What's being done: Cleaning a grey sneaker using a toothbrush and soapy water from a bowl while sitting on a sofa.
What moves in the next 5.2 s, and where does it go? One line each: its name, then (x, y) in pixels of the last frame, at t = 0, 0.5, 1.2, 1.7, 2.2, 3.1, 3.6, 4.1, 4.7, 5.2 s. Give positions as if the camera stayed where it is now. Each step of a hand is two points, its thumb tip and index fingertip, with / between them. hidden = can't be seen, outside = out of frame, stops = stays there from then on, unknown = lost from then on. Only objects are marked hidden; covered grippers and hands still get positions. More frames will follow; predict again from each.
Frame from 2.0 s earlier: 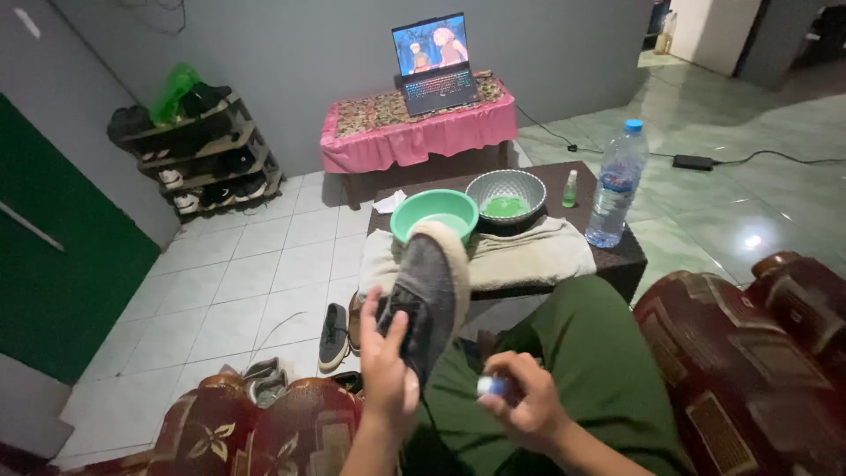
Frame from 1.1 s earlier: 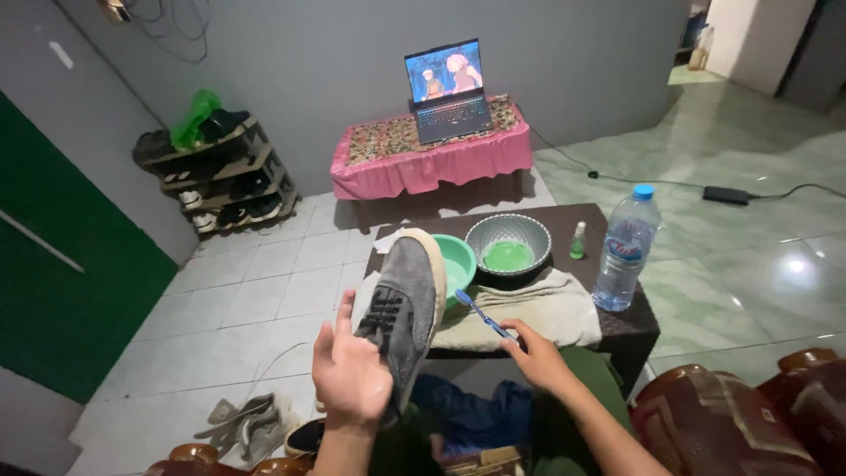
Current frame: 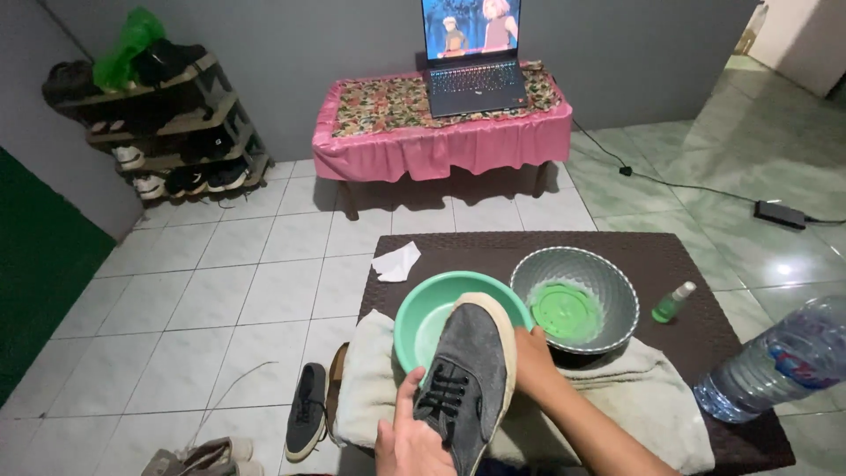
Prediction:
grey sneaker with cream sole: (465, 381) (452, 371) (444, 369) (439, 373) (431, 379) (410, 375) (366, 375) (400, 386) (427, 387) (416, 387)
blue toothbrush: hidden (518, 320) (500, 361) (492, 384) (478, 397) (476, 431) (472, 338) (490, 347) (493, 362) (491, 383)
left hand: (381, 416)/(420, 363) (375, 399)/(410, 348) (391, 403)/(408, 351) (410, 386)/(415, 352) (397, 386)/(407, 353) (345, 393)/(374, 356) (295, 403)/(325, 365) (351, 383)/(377, 357) (396, 379)/(402, 355) (370, 381)/(385, 358)
right hand: (499, 354)/(501, 359) (527, 320)/(527, 325) (530, 378)/(554, 401) (505, 413)/(516, 435) (490, 425)/(494, 468) (498, 461)/outside (490, 348)/(490, 353) (508, 361)/(504, 378) (519, 371)/(523, 385) (524, 387)/(553, 407)

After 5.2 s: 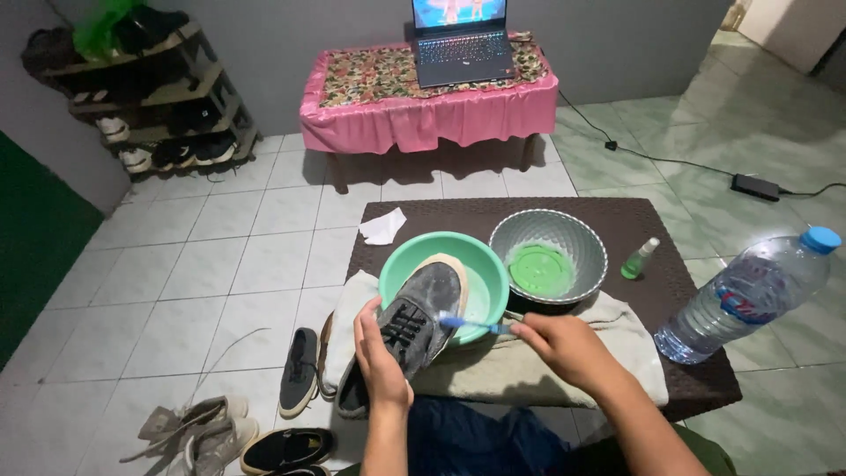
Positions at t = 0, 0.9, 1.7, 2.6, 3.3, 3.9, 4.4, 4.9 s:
grey sneaker with cream sole: (410, 325) (398, 318) (399, 321) (433, 330) stops
blue toothbrush: (482, 325) (474, 281) (531, 329) (501, 314) (496, 331) (495, 331) (495, 332) (493, 358)
left hand: (364, 317)/(379, 298) (331, 318)/(368, 301) (345, 319)/(374, 302) (386, 322)/(409, 310) stops
right hand: (514, 329)/(541, 347) (508, 297)/(481, 274) (553, 339)/(569, 365) (526, 328)/(546, 353) (521, 342)/(553, 363) (520, 343)/(550, 364) (520, 344)/(548, 365) (517, 360)/(553, 377)

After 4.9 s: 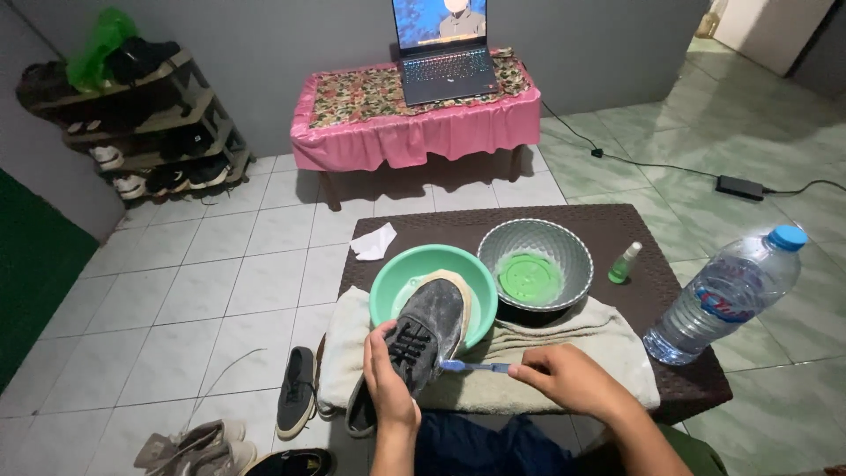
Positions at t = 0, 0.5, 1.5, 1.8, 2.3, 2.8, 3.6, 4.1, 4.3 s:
grey sneaker with cream sole: (418, 341) (421, 339) (379, 328) (374, 324) (413, 334) stops
blue toothbrush: (484, 368) (487, 332) (450, 299) (439, 317) (475, 299) (472, 329) (474, 315) stops
left hand: (374, 336)/(396, 323) (362, 338)/(394, 318) (312, 342)/(350, 325) (308, 341)/(345, 321) (380, 338)/(396, 319) (407, 343)/(399, 319) (391, 343)/(394, 320) stops
right hand: (507, 368)/(543, 383) (510, 345)/(531, 368) (475, 308)/(455, 298) (467, 315)/(444, 313) (494, 323)/(489, 325) (491, 347)/(485, 337) (491, 337)/(481, 331) stops

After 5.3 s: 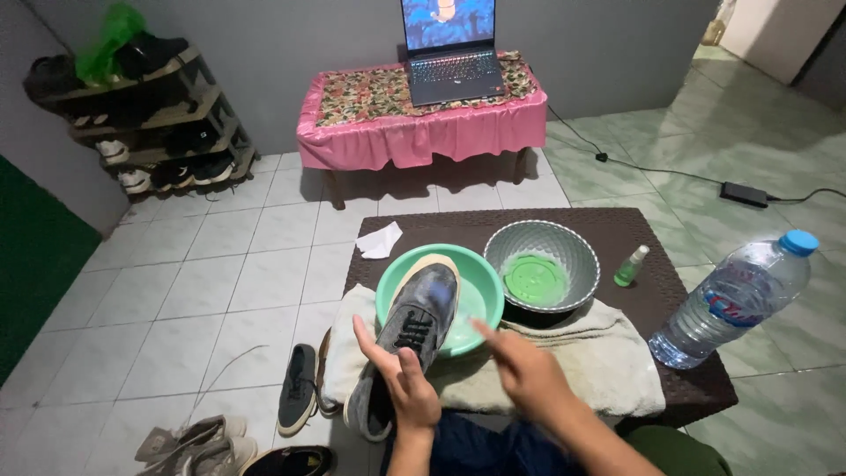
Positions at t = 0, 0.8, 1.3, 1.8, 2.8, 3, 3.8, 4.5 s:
grey sneaker with cream sole: (412, 333) (419, 337) (413, 339) (412, 343) (401, 339) (394, 339) (410, 328) (434, 353)
blue toothbrush: (463, 311) (477, 301) (493, 295) (495, 294) (474, 310) (485, 308) (530, 301) (509, 322)
left hand: (400, 350)/(355, 318) (473, 365)/(454, 386) (475, 375)/(456, 391) (473, 381)/(461, 390) (438, 371)/(457, 376) (435, 372)/(448, 381) (372, 337)/(434, 344) (403, 336)/(389, 314)
right hand: (496, 354)/(476, 322) (503, 344)/(488, 310) (518, 330)/(505, 298) (521, 329)/(508, 297) (491, 320)/(478, 306) (477, 319)/(476, 327) (549, 324)/(546, 321) (533, 325)/(549, 349)

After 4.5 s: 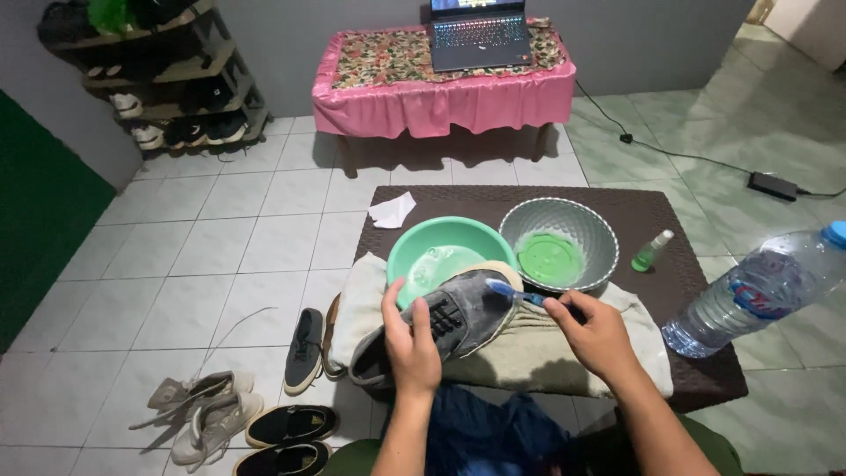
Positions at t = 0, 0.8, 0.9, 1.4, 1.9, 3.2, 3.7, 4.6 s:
grey sneaker with cream sole: (446, 321) (438, 317) (438, 316) (434, 312) (431, 304) (415, 292) (416, 293) (423, 288)
blue toothbrush: (524, 296) (506, 310) (510, 299) (501, 297) (482, 300) (447, 345) (447, 342) (455, 337)
left hand: (416, 302)/(402, 281) (426, 302)/(393, 281) (426, 301)/(393, 281) (422, 301)/(384, 280) (402, 304)/(381, 282) (386, 306)/(368, 284) (399, 305)/(373, 282) (443, 310)/(403, 280)
right hand: (548, 301)/(562, 326) (528, 318)/(565, 344) (532, 310)/(568, 340) (521, 311)/(550, 343) (498, 323)/(516, 352) (457, 371)/(465, 406) (460, 366)/(468, 401) (470, 356)/(483, 386)

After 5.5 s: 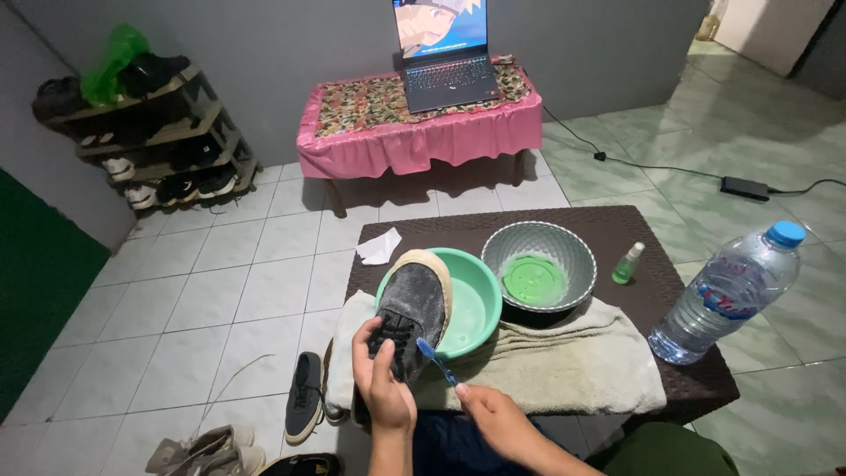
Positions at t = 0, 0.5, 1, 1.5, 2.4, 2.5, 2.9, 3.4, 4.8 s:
grey sneaker with cream sole: (407, 321) (407, 322) (407, 322) (408, 322) (408, 323) (410, 323) (417, 330) (415, 332) (382, 329)
blue toothbrush: (443, 368) (443, 366) (443, 366) (442, 365) (468, 351) (466, 348) (476, 301) (471, 317) (457, 297)
left hand: (389, 343)/(379, 320) (389, 344)/(379, 320) (391, 344)/(381, 321) (391, 343)/(382, 321) (386, 339)/(378, 322) (387, 340)/(379, 321) (398, 339)/(388, 322) (377, 334)/(381, 319) (337, 334)/(352, 325)
right hand: (460, 384)/(479, 413) (461, 383)/(479, 414) (462, 384)/(480, 413) (460, 383)/(480, 412) (484, 363)/(512, 389) (485, 361)/(513, 386) (501, 317)/(524, 348) (495, 333)/(521, 364) (479, 308)/(482, 325)

